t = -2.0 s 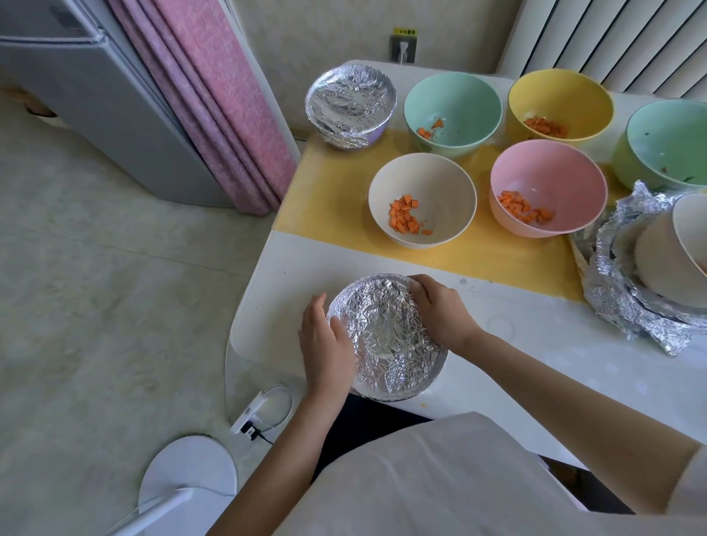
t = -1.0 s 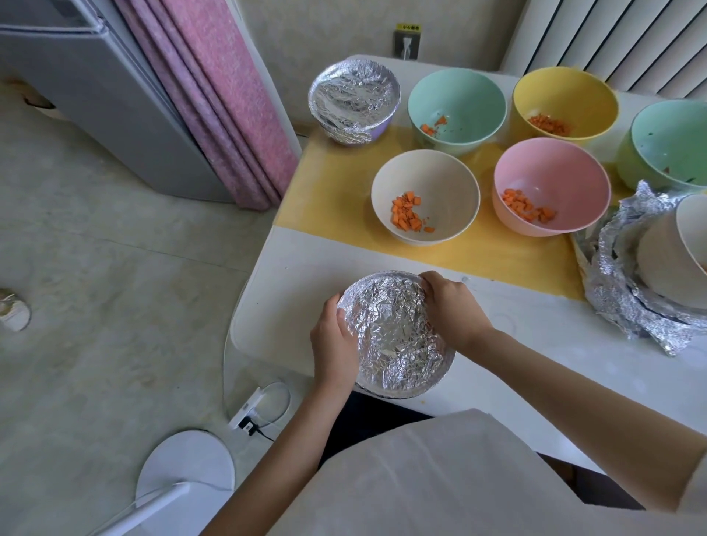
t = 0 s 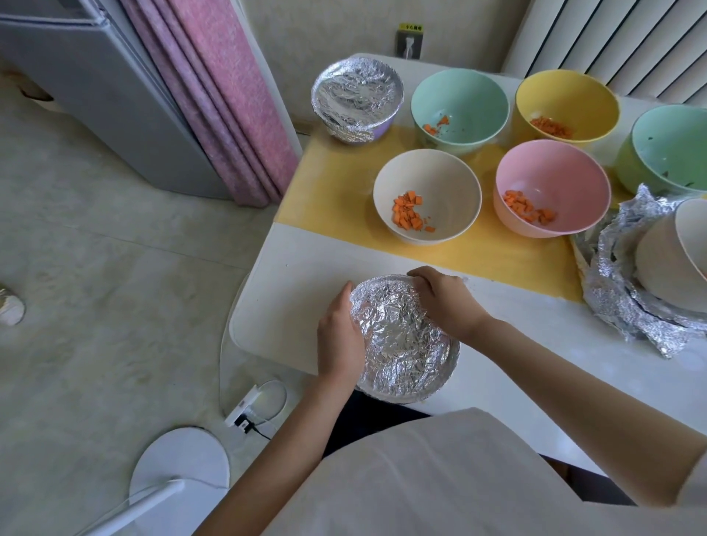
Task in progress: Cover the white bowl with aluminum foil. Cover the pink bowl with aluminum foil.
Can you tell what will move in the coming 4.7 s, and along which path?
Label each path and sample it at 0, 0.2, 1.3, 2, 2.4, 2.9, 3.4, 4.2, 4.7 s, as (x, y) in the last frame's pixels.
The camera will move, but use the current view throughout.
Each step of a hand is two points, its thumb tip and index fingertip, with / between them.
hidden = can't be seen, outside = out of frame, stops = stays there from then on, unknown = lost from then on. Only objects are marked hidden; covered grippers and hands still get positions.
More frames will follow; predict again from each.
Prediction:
foil-covered purple bowl: (400, 338) (400, 340) (395, 353) (378, 346) (334, 322) (291, 268) (316, 215) (318, 182) (318, 182)
left hand: (341, 317)/(345, 279) (341, 316)/(344, 279) (366, 292)/(375, 285) (331, 293)/(341, 284) (276, 277)/(285, 266) (228, 234)/(238, 226) (252, 197)/(263, 191) (260, 282)/(280, 261) (321, 298)/(341, 290)
right hand: (415, 275)/(409, 274) (421, 278)/(418, 286) (396, 287)/(385, 284) (399, 283)/(386, 284) (361, 268)/(349, 266) (327, 237)/(333, 229) (366, 211)/(358, 224) (368, 224)/(355, 237) (446, 309)/(440, 294)

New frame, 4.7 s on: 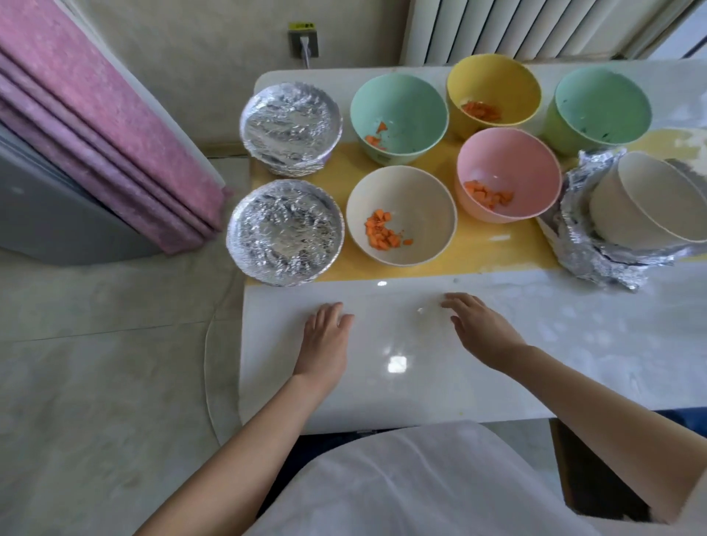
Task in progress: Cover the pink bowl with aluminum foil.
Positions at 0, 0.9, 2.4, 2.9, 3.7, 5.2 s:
white bowl with diced carrots: (401, 216) (401, 216) (401, 216) (401, 216) (409, 226) (455, 317)
aluminum foil sheet: hidden (604, 212) (600, 115) (534, 142) (474, 164) (457, 306)
left hand: (330, 348)/(346, 332) (586, 197)/(598, 179) (573, 140)/(572, 146) (525, 174)/(528, 192) (400, 279)/(416, 275) (416, 323)/(394, 331)
right hand: (456, 317)/(442, 302) (644, 237)/(645, 235) (622, 250)/(629, 242) (517, 229)/(528, 194) (551, 183)/(541, 172) (529, 353)/(495, 355)

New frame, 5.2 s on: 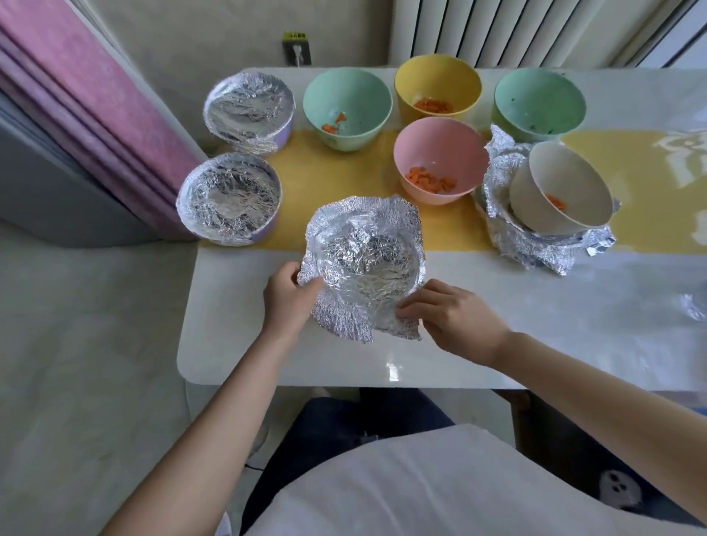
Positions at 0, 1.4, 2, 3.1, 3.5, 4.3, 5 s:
aluminum foil sheet: (365, 265) (355, 263) (361, 258) (361, 266) (369, 276) (384, 235) (373, 222)
left hand: (325, 278)/(308, 286) (309, 268)/(295, 254) (347, 237)/(352, 206) (332, 203)/(312, 226) (346, 206)/(338, 222) (357, 258)/(351, 254) (333, 232)/(325, 215)
right hand: (429, 313)/(398, 314) (385, 273)/(387, 237) (388, 247)/(394, 203) (386, 231)/(399, 244) (390, 211)/(404, 240) (441, 199)/(448, 224) (430, 222)/(454, 219)

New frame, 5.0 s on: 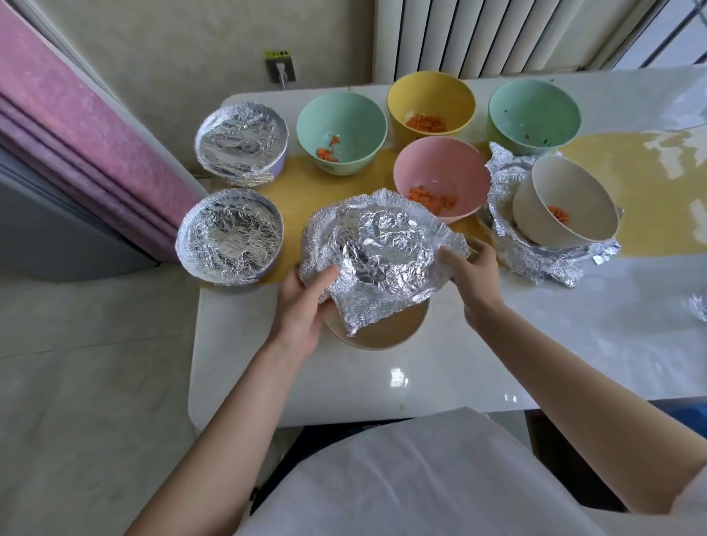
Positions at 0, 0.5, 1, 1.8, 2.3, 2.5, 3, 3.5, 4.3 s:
aluminum foil sheet: (381, 254) (377, 272) (377, 295) stops
left hand: (343, 271)/(332, 252) (328, 277)/(324, 272) (313, 274)/(319, 279) (298, 289)/(307, 303) (301, 287)/(313, 296) (294, 289)/(301, 301) (389, 317)/(379, 282) (397, 323)/(386, 279) (353, 266)/(351, 235)
right hand: (438, 249)/(460, 241) (433, 233)/(454, 261) (432, 259)/(446, 286) (429, 270)/(438, 300) (433, 272)/(434, 300) (438, 273)/(433, 280) (436, 271)/(436, 290) (432, 264)/(434, 253) (394, 261)/(393, 243)

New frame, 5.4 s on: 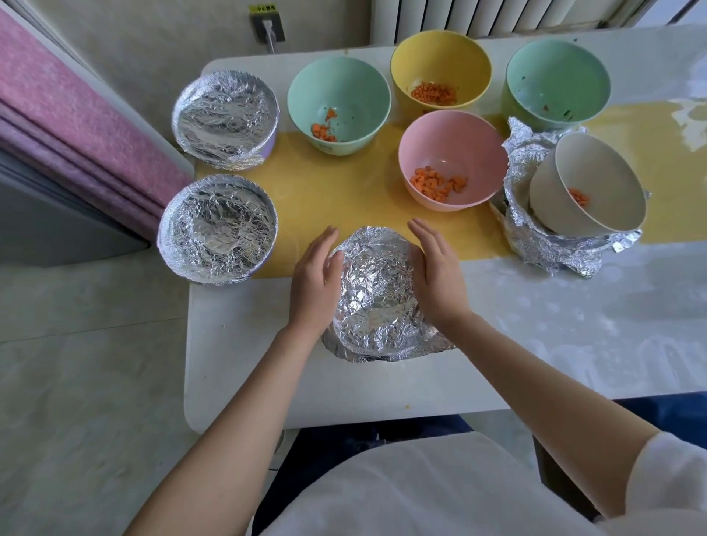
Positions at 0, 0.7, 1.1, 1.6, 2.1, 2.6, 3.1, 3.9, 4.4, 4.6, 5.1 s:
white bowl with diced carrots: (379, 298) (381, 299) (375, 303) (365, 309) (366, 308) (366, 308) (371, 309) (370, 314) (367, 307) (365, 316) (371, 320)
aluminum foil sheet: (379, 295) (381, 298) (377, 302) (364, 305) (366, 305) (366, 305) (370, 307) (370, 314) (367, 306) (365, 315) (370, 319)
left hand: (337, 249)/(336, 226) (354, 236)/(361, 229) (312, 279)/(315, 271) (306, 324)/(298, 312) (308, 282)/(318, 262) (306, 282)/(315, 260) (340, 257)/(346, 234) (332, 258)/(342, 245) (304, 295)/(307, 285) (304, 318)/(302, 324) (312, 291)/(315, 271)
right hand: (413, 244)/(409, 224) (387, 234)/(379, 232) (381, 251)/(373, 233) (389, 291)/(389, 258) (413, 273)/(403, 254) (414, 271)/(403, 257) (376, 249)/(369, 229) (371, 250)/(364, 249) (394, 263)/(391, 237) (393, 275)/(392, 246) (398, 269)/(391, 256)

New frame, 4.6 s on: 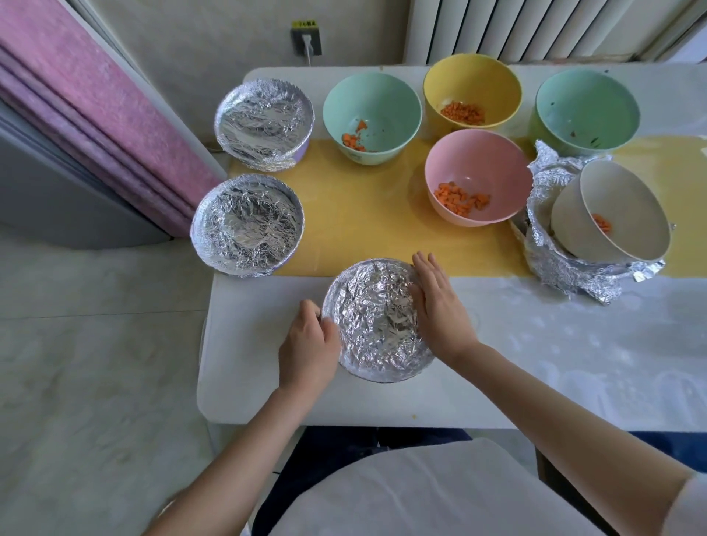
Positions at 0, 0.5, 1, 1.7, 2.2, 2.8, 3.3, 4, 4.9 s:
white bowl with diced carrots: (380, 320) (385, 325) (383, 326) (385, 326) (388, 335) (386, 351) (389, 350) (387, 354) (391, 363)
aluminum foil sheet: (380, 319) (385, 324) (383, 324) (385, 325) (388, 334) (386, 350) (389, 349) (387, 352) (391, 362)
left hand: (321, 316)/(318, 322) (331, 290)/(335, 272) (322, 294)/(331, 283) (346, 268)/(355, 263) (335, 288)/(343, 293) (342, 298)/(354, 285) (342, 299)/(343, 289) (324, 310)/(333, 306) (341, 314)/(343, 306)
right hand: (411, 283)/(412, 254) (416, 278)/(409, 265) (421, 278)/(408, 275) (385, 263)/(374, 259) (392, 265)/(384, 248) (420, 298)/(408, 306) (411, 289)/(409, 272) (379, 292)/(368, 289) (382, 298)/(368, 303)

